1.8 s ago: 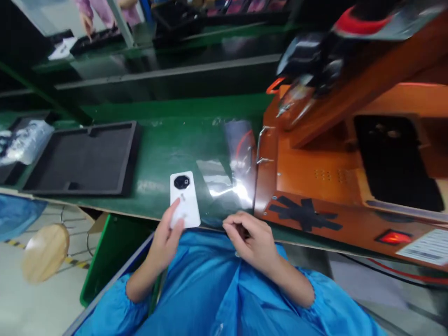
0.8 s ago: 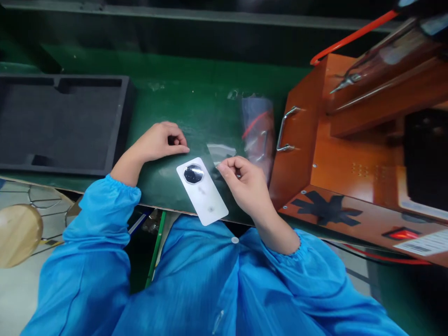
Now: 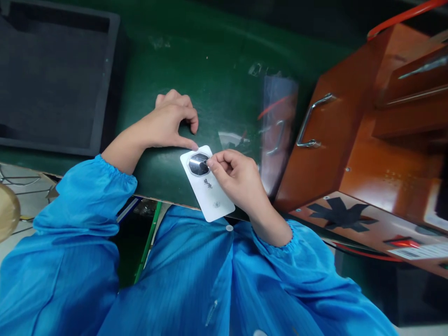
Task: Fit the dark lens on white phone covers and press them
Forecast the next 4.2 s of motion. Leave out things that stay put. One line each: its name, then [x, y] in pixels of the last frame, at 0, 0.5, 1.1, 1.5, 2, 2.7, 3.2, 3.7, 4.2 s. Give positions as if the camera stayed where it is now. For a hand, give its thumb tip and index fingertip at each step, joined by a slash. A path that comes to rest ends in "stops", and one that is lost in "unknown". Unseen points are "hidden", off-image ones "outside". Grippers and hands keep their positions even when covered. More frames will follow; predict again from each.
white phone cover with dark round lens: [206, 183] [206, 183] [206, 183] [206, 183] [206, 183] [206, 183] [207, 182] [200, 183] [387, 214]
left hand: [199, 149]/[192, 134] [203, 150]/[192, 133] [204, 148]/[193, 132] [200, 144]/[192, 133] [199, 137]/[192, 133] [198, 132]/[192, 132] [199, 133]/[192, 131] [196, 130]/[189, 130] [189, 125]/[187, 122]
right hand: [209, 161]/[210, 169] [209, 163]/[210, 170] [210, 162]/[213, 170] [210, 162]/[211, 168] [209, 164]/[211, 168] [214, 162]/[207, 162] [218, 198]/[216, 177] [225, 218]/[214, 205] [421, 282]/outside

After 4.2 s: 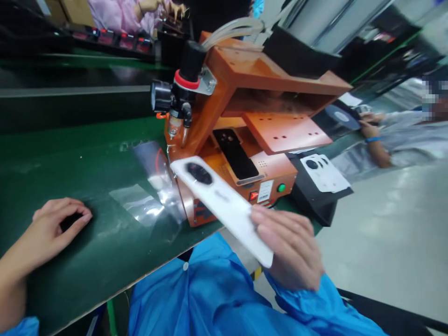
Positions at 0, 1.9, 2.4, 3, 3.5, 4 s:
white phone cover with dark round lens: [221, 205] hidden [237, 157] stops
left hand: [88, 225]/[89, 220] [89, 215]/[82, 217] [85, 215]/[80, 216] [96, 213]/[90, 211] [215, 207]/[183, 177] [209, 212]/[181, 179]

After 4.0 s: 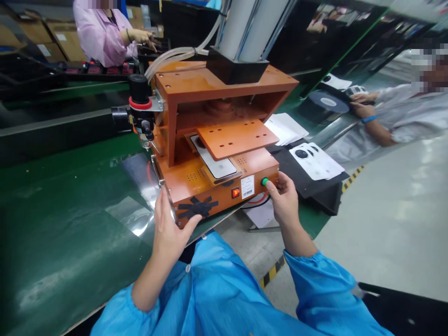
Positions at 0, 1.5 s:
left hand: [192, 213]/[162, 185] [99, 209]/[100, 209]
right hand: [267, 181]/[277, 173] [173, 255]/[172, 254]

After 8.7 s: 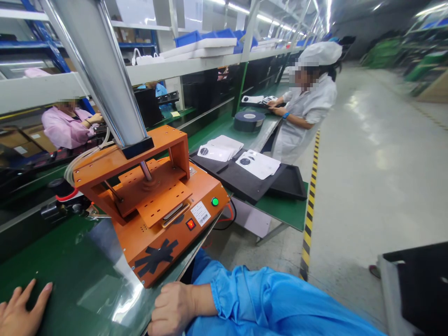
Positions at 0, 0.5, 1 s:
right hand: outside/[158, 323] [146, 330]/[153, 322] [180, 199]/[181, 200]

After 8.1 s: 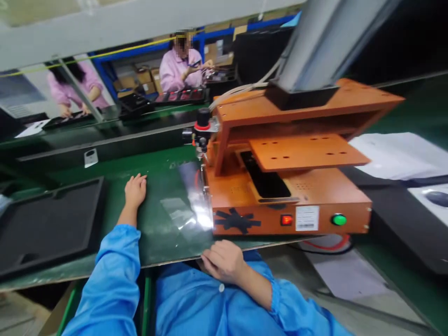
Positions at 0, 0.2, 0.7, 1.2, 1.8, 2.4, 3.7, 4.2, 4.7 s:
white phone cover with dark round lens: [91, 158] [91, 158] [91, 158] [91, 158] [91, 158] [91, 158] hidden hidden [161, 241]
left hand: [145, 180]/[147, 176] [147, 181]/[148, 177] [148, 179]/[152, 178] [175, 204]/[170, 190] [169, 212]/[168, 207] [175, 220]/[175, 207] unknown
right hand: [205, 254]/[207, 257] [205, 255]/[207, 261] [205, 254]/[209, 259] [205, 253]/[209, 259] [175, 208]/[166, 205] [176, 216]/[176, 217] unknown

